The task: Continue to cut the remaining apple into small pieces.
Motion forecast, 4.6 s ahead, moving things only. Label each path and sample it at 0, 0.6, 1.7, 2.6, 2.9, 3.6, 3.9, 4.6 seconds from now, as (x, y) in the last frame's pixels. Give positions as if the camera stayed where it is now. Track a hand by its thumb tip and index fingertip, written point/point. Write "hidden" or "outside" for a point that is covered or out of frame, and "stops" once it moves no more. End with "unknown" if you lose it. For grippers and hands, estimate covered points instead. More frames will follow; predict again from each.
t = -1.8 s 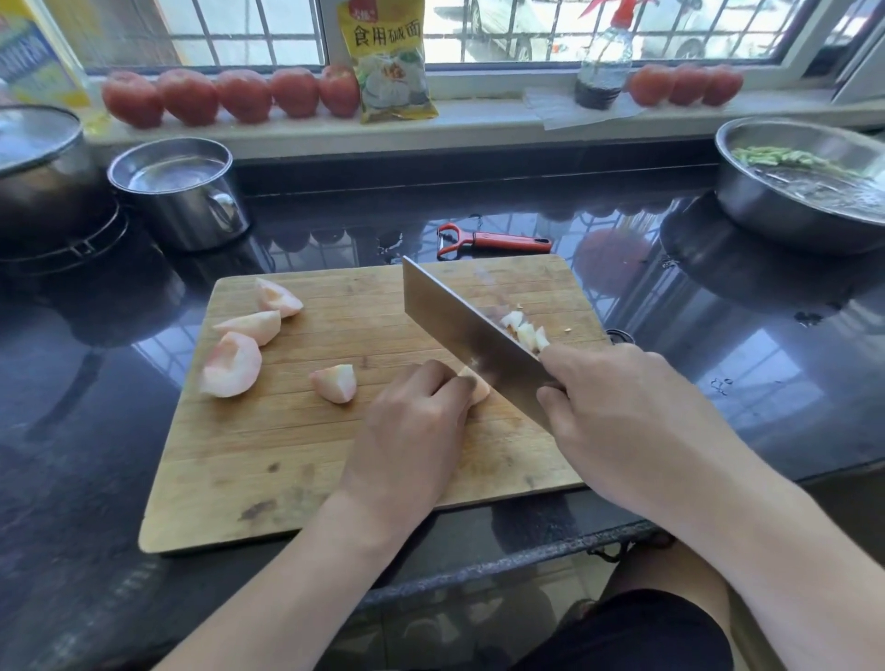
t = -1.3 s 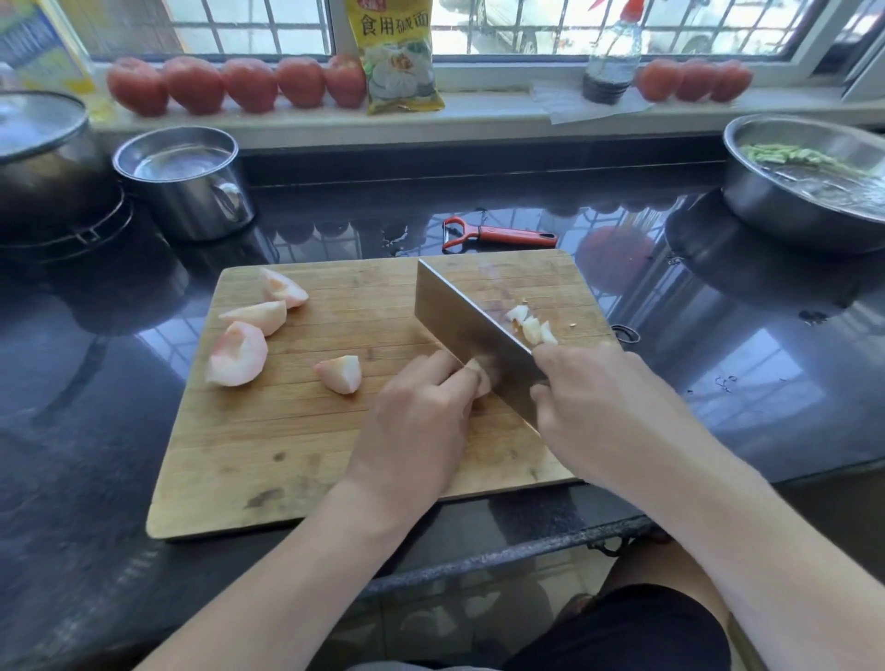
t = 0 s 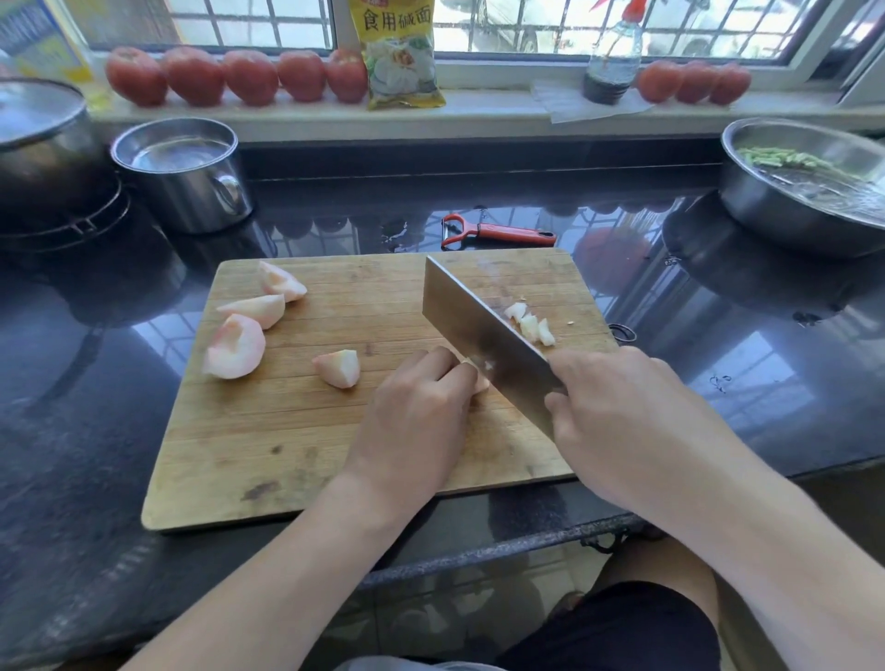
steel cleaver with wooden handle: (503, 354) (497, 347) (487, 350) (507, 335) (507, 340) (479, 348) (482, 338) (497, 369)
right hand: (555, 391)/(565, 400) (547, 374)/(579, 403) (539, 378)/(553, 395) (558, 363)/(558, 363) (564, 372)/(591, 390) (531, 384)/(535, 387) (535, 368)/(551, 383) (555, 402)/(569, 410)

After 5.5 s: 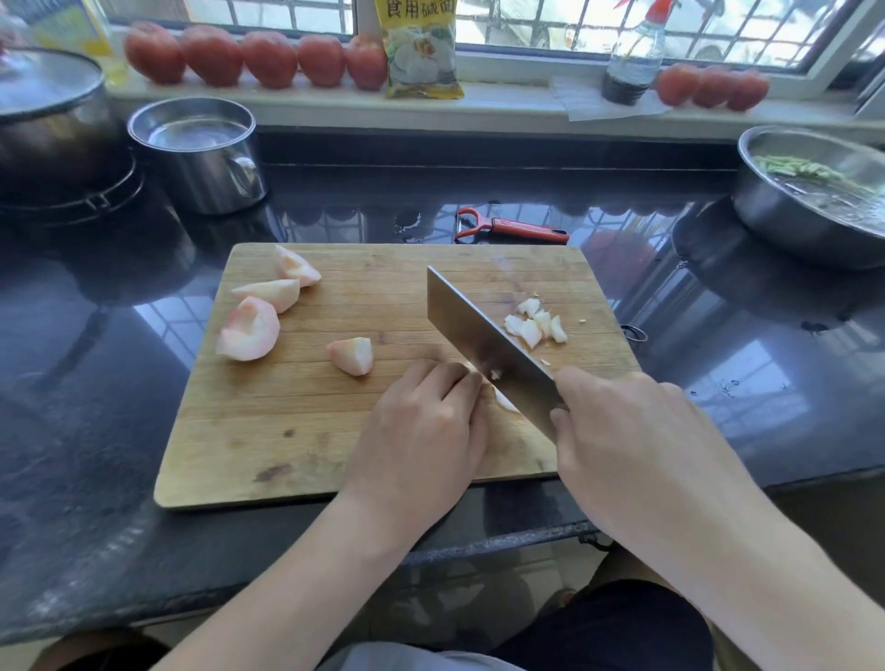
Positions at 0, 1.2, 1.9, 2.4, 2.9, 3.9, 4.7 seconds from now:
steel cleaver with wooden handle: (503, 364) (500, 359) (502, 366) (489, 357) (489, 366) (556, 298) (543, 318)
peeled apple chunk: (494, 390) (472, 374) (471, 376) (468, 374) hidden hidden hidden
peeled apple chunk: (351, 356) (351, 356) (351, 356) (351, 356) (351, 356) (421, 367) (449, 382)
left hand: (468, 390)/(467, 390) (465, 394)/(466, 390) (463, 391)/(464, 396) (461, 391)/(462, 398) (462, 395)/(469, 395) (428, 369)/(424, 352) (446, 345)/(448, 374)
right hand: (557, 399)/(587, 417) (555, 392)/(581, 414) (558, 405)/(583, 421) (545, 396)/(566, 414) (533, 411)/(547, 419) (603, 330)/(607, 350) (587, 354)/(602, 379)

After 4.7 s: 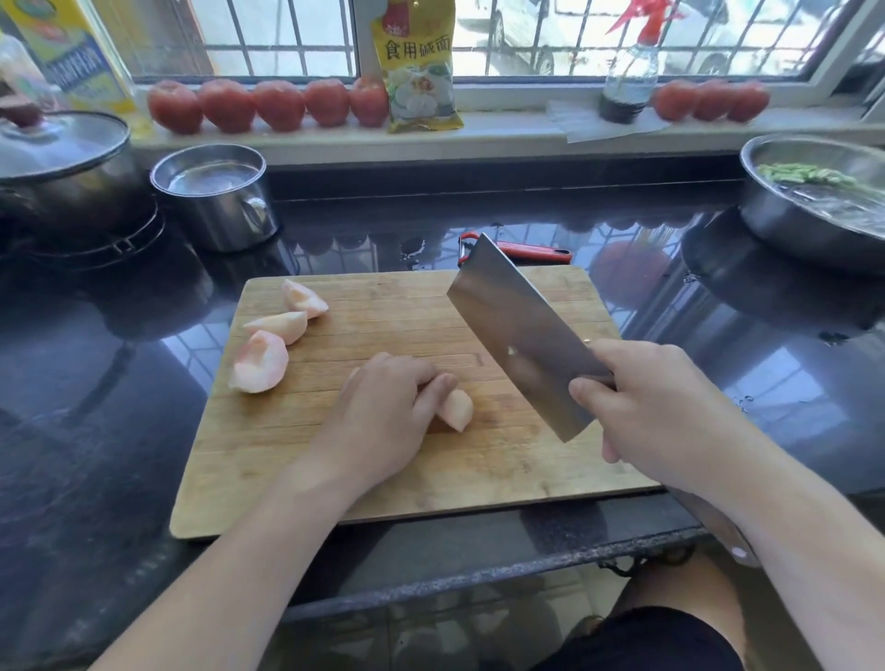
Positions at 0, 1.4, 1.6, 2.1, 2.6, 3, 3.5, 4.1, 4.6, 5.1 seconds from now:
steel cleaver with wooden handle: (539, 343) (549, 352) (552, 355) (555, 354) (566, 359) (549, 367) (559, 361) (531, 360) (532, 366) (533, 381)
peeled apple chunk: (452, 408) (471, 416) (473, 412) (480, 428) (501, 432) (501, 427) (487, 407) stops
left hand: (447, 371)/(451, 400) (455, 422)/(486, 392) (492, 403)/(473, 377) (465, 428)/(499, 433) (500, 430)/(495, 401) (512, 429)/(517, 409) (484, 423)/(476, 420) (484, 393)/(474, 402) stops
right hand: (586, 377)/(600, 402) (591, 382)/(605, 409) (595, 385)/(604, 409) (602, 383)/(613, 410) (612, 393)/(627, 421) (592, 395)/(606, 422) (603, 390)/(611, 415) (580, 383)/(611, 416) (584, 390)/(619, 422) (584, 404)/(621, 434)

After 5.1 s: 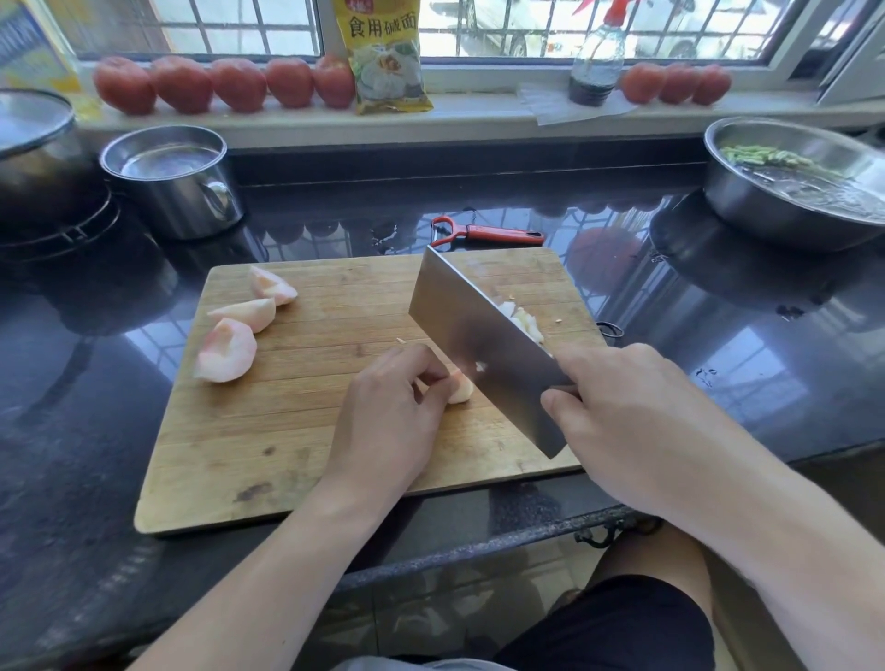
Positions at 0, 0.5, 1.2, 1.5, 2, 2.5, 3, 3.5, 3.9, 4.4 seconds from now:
steel cleaver with wooden handle: (503, 358) (465, 347) (475, 339) (471, 340) (470, 341) (461, 355) (462, 338) (456, 359) (452, 330) (447, 351)
left hand: (457, 379)/(447, 390) (453, 381)/(447, 392) (450, 381)/(446, 393) (449, 381)/(446, 392) (449, 381)/(446, 392) (451, 383)/(446, 392) (442, 384)/(443, 392) (444, 386)/(442, 393) (433, 390)/(443, 396) (435, 389)/(441, 392)
right hand: (553, 379)/(589, 406) (510, 372)/(519, 388) (524, 366)/(557, 391) (519, 367)/(552, 392) (516, 369)/(549, 390) (509, 391)/(520, 396) (508, 363)/(539, 384) (506, 395)/(523, 405) (497, 358)/(518, 374) (498, 385)/(507, 388)

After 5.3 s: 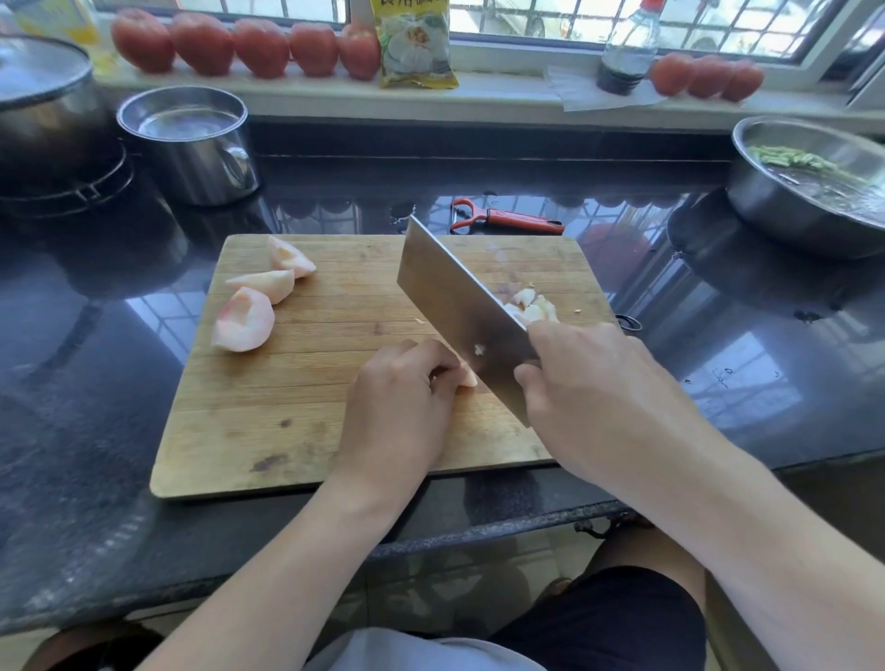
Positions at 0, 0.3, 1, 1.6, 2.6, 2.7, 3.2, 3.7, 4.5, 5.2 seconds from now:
steel cleaver with wooden handle: (477, 327) (477, 342) (465, 335) (477, 331) (478, 347) (478, 346) (477, 314) (474, 331) (477, 316) (473, 334)
left hand: (454, 369)/(456, 373) (452, 370)/(461, 375) (444, 369)/(456, 373) (451, 373)/(454, 375) (448, 371)/(456, 378) (449, 371)/(456, 379) (443, 381)/(448, 382) stops
right hand: (524, 354)/(538, 362) (525, 381)/(539, 392) (510, 373)/(533, 381) (523, 363)/(552, 381) (528, 379)/(542, 391) (525, 378)/(542, 392) (518, 345)/(547, 363) (515, 361)/(535, 372) (520, 345)/(547, 359) (514, 364)/(540, 379)

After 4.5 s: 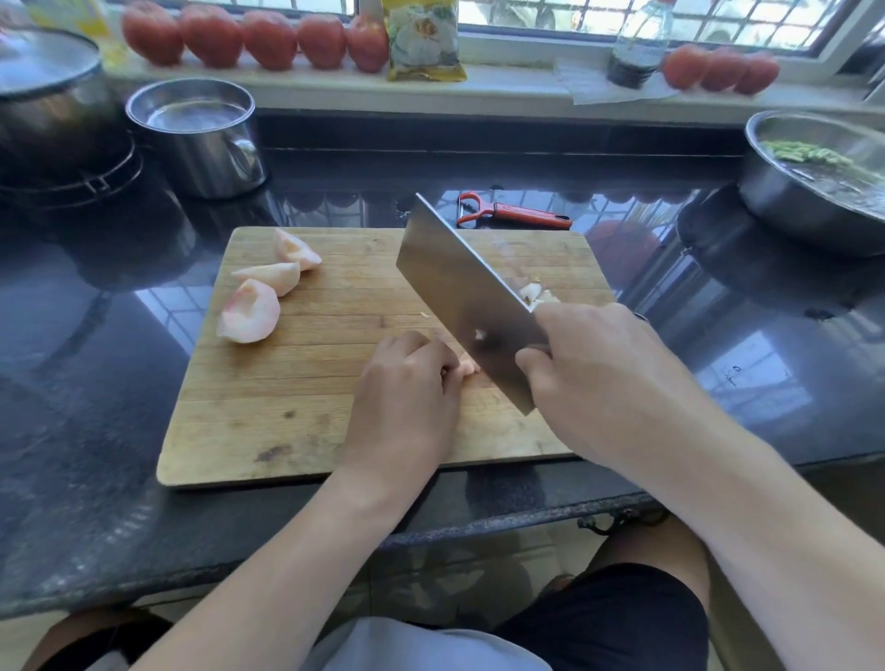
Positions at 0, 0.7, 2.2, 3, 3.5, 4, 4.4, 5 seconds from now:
steel cleaver with wooden handle: (481, 309) (478, 327) (535, 289) (544, 332) (530, 364) (530, 346) (506, 333) (523, 311)
left hand: (451, 374)/(454, 375) (447, 372)/(450, 375) (341, 342)/(363, 336) (548, 335)/(576, 333) (576, 315)/(569, 282) (577, 202)/(533, 241) (435, 268)/(428, 257) (306, 186)/(333, 179)
right hand: (524, 339)/(552, 353) (519, 358)/(544, 373) (564, 308)/(555, 311) (636, 337)/(625, 361) (628, 362)/(613, 373) (626, 369)/(616, 370) (616, 348)/(600, 357) (616, 342)/(611, 340)

